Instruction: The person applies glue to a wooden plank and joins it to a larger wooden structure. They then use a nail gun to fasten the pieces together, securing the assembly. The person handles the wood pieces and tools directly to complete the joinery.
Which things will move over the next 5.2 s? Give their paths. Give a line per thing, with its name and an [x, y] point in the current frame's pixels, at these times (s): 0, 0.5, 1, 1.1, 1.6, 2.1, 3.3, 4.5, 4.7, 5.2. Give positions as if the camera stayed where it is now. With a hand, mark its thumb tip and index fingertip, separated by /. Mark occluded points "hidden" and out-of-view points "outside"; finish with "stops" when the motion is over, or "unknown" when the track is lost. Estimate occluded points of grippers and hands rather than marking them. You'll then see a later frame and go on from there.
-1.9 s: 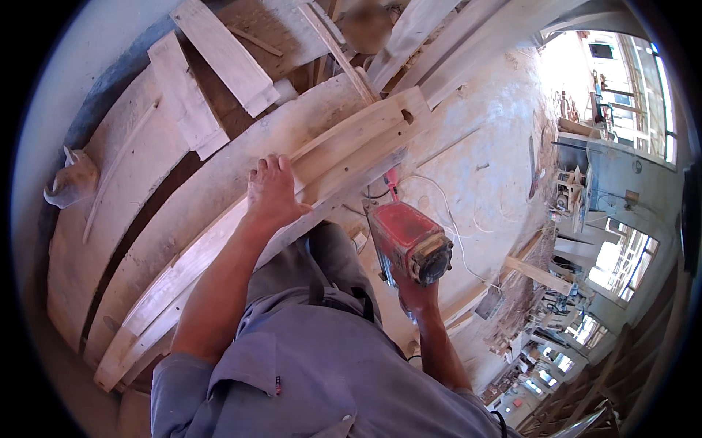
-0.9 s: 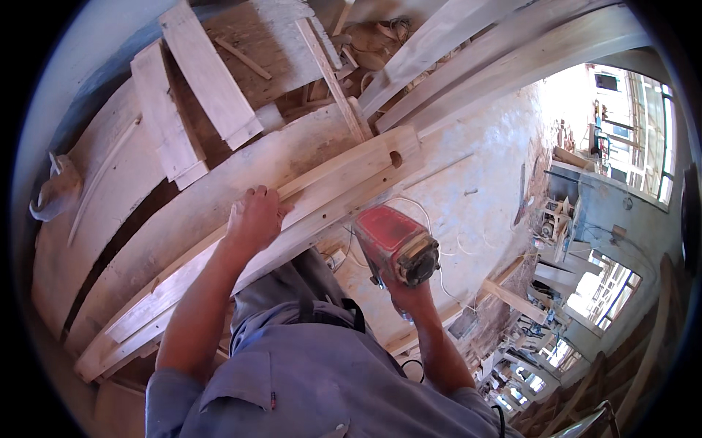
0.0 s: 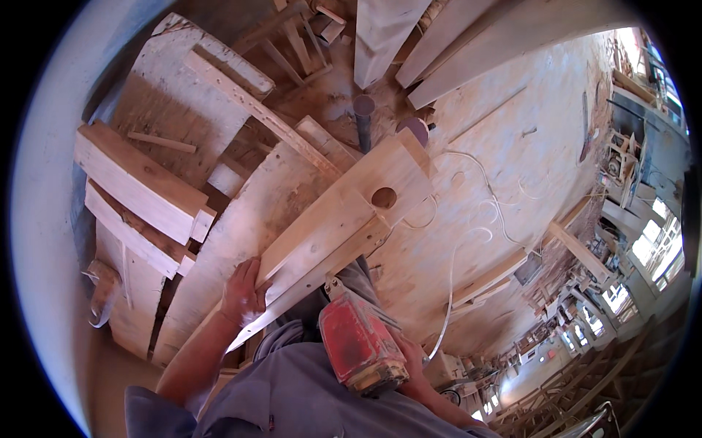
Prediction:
red pneumatic nail gun: [360, 342] [361, 343] [375, 332] [380, 325] [416, 281] [421, 265] [393, 278] [320, 341] [326, 334] [324, 352]
long wooden plank with edge strip: [259, 289] [259, 292] [258, 291] [254, 290] [240, 305] [238, 303] [233, 304] [230, 316] [228, 315] [224, 321]
left hand: [267, 282]/[258, 259] [266, 283]/[256, 260] [273, 274]/[260, 254] [276, 272]/[261, 255] [286, 264]/[274, 249] [305, 290]/[268, 257] [301, 279]/[273, 250] [264, 318]/[238, 288] [262, 316]/[237, 288] [246, 331]/[221, 306]
right hand: [368, 359]/[379, 321] [373, 356]/[382, 320] [375, 341]/[380, 314] [373, 335]/[378, 309] [401, 312]/[412, 289] [413, 298]/[419, 280] [392, 310]/[397, 302] [321, 357]/[320, 344] [325, 351]/[327, 337] [318, 365]/[322, 350]

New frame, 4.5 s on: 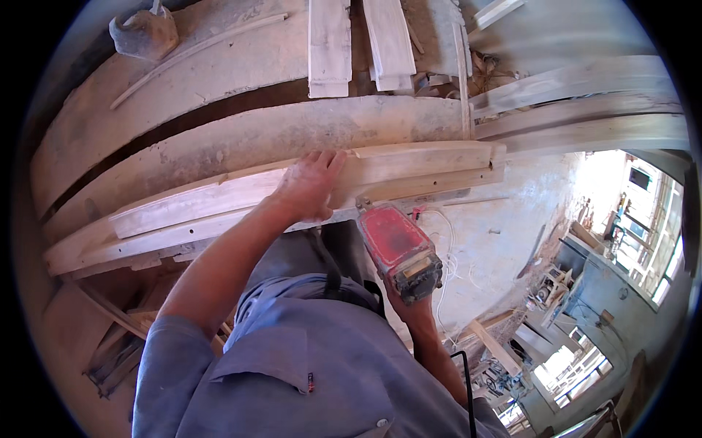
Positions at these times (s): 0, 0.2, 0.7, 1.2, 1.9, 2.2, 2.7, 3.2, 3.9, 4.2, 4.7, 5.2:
red pneumatic nail gun: [398, 250] [400, 248] [390, 269] [368, 274] [363, 278] [358, 279] [300, 281] [248, 287] [250, 279] [242, 280] [281, 288] [285, 279]
long wooden plank with edge strip: [280, 184] [275, 183] [267, 184] [264, 185] [271, 176] [221, 190] [174, 210] [182, 207] [211, 199] [210, 201] [221, 198] [219, 198]
left hand: [328, 207]/[341, 155] [328, 204]/[342, 153] [286, 213]/[293, 161] [266, 216]/[263, 167] [175, 233]/[166, 186] [176, 243]/[168, 187] [128, 262]/[112, 210] [129, 254]/[114, 213] [127, 252]/[116, 214] [158, 250]/[150, 202] [229, 229]/[223, 183] [227, 234]/[220, 181]
right hand: [381, 276]/[392, 255] [382, 273]/[393, 256] [364, 290]/[377, 272] [344, 298]/[363, 277] [343, 301]/[359, 282] [337, 302]/[347, 290] [272, 310]/[285, 308] [231, 310]/[244, 291] [232, 304]/[244, 283] [227, 302]/[238, 286] [258, 304]/[273, 290] [257, 299]/[276, 284]

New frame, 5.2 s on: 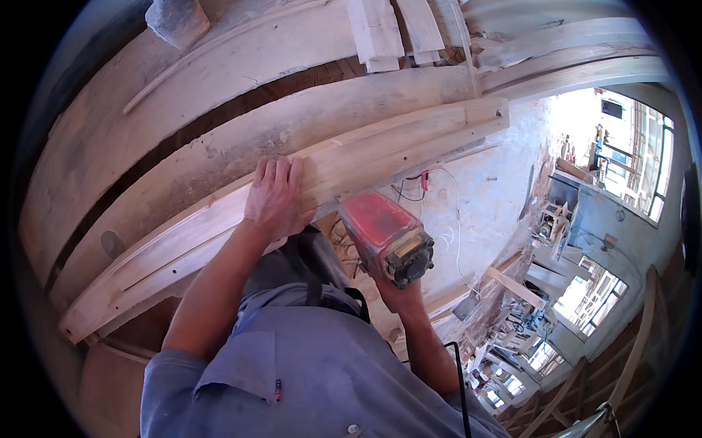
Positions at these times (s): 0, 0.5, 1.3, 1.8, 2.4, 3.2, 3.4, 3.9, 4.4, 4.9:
red pneumatic nail gun: [386, 237] [367, 252] [384, 242] [397, 255] [335, 294] [305, 296] [303, 293] [288, 306] [264, 316] [251, 320]
long wooden plank with edge strip: [296, 177] [302, 172] [307, 168] [291, 180] [256, 210] [242, 214] [248, 212] [260, 208] [270, 199] [274, 196]
left hand: [309, 214]/[296, 160] [305, 216]/[294, 163] [304, 214]/[295, 161] [305, 212]/[296, 160] [215, 261]/[197, 225] [161, 296]/[124, 256] [160, 287]/[128, 248] [149, 300]/[131, 252] [152, 307]/[121, 264] [151, 299]/[122, 256]
right hand: [362, 266]/[377, 245] [364, 283]/[370, 266] [370, 271]/[378, 246] [375, 281]/[382, 262] [317, 321]/[330, 298] [307, 324]/[306, 310] [300, 325]/[303, 305] [288, 335]/[287, 314] [271, 346]/[267, 327] [258, 345]/[255, 328]

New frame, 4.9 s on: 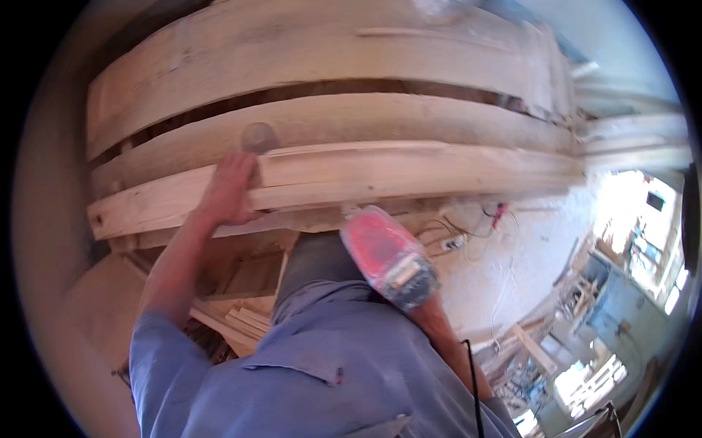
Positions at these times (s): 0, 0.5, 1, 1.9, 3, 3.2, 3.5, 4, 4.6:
red pneumatic nail gun: [387, 256] [349, 264] [340, 266] [336, 274] [341, 281] [342, 278] [333, 274] [295, 263] [266, 252]
long wooden plank with edge strip: [444, 162] [413, 152] [409, 152] [403, 156] [410, 158] [402, 160] [392, 160] [388, 155] [383, 153]
left hand: [259, 209]/[253, 152] [239, 207]/[228, 152] [258, 183]/[264, 139] [267, 163]/[276, 147] [304, 156]/[301, 148] [278, 179]/[289, 143] [238, 202]/[249, 145] [238, 204]/[247, 152] [241, 207]/[248, 154]
right hand: [382, 283]/[388, 264] [346, 290]/[353, 274] [321, 291]/[333, 280] [310, 291]/[329, 282] [310, 295]/[339, 287] [312, 296]/[340, 282] [302, 292]/[327, 282] [280, 287]/[291, 277] [264, 274]/[274, 254]

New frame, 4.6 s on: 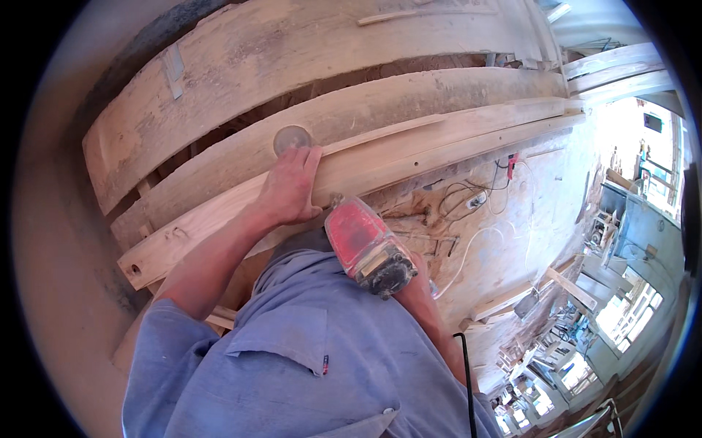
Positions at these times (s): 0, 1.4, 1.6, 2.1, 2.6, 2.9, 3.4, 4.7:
red pneumatic nail gun: [366, 245] [360, 250] [386, 254] [383, 253] [403, 261] [400, 252] [454, 268] [412, 289]
long wooden plank with edge strip: [456, 124] [458, 126] [462, 124] [482, 119] [479, 124] [476, 121] [492, 92] [627, 244]
left hand: [320, 208]/[317, 150] [303, 163]/[319, 146] [306, 161]/[323, 144] [337, 144]/[350, 130] [344, 148]/[359, 129] [339, 145]/[356, 129] [347, 112]/[333, 115] [611, 254]/[604, 255]
right hand: [371, 267]/[374, 245] [373, 268]/[377, 250] [386, 278]/[394, 261] [384, 275]/[392, 266] [390, 278]/[400, 268] [399, 275]/[404, 266] [449, 285]/[449, 283] [401, 306]/[401, 307]

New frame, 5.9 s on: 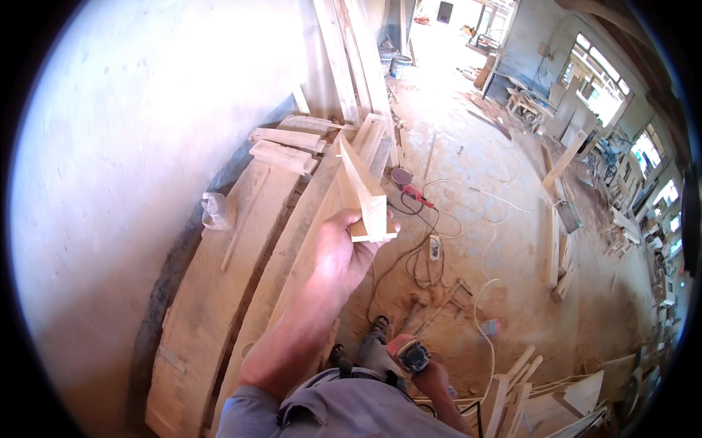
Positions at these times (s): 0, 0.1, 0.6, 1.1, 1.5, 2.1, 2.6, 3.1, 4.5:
red pneumatic nail gun: [408, 354] [408, 355] [416, 357] [429, 342] [450, 297] [461, 261] [453, 220] [447, 199] [432, 194]
long wooden plank with edge strip: [355, 173] [354, 175] [355, 201] [333, 205] [309, 209] [306, 220] [309, 211] [315, 191] [315, 191]
left hand: [357, 212]/[378, 204] [355, 212]/[376, 206] [355, 263]/[369, 259] [318, 326]/[309, 302] [273, 324]/[266, 302] [254, 317]/[255, 309] [297, 232]/[293, 226] [355, 171]/[350, 168] [366, 139]/[357, 140]
right hand: [415, 373]/[419, 370] [415, 373]/[418, 371] [419, 374]/[423, 373] [432, 358]/[437, 356] [455, 314]/[457, 311] [464, 275]/[463, 271] [459, 238]/[458, 233] [451, 209]/[450, 203] [439, 197]/[436, 196]

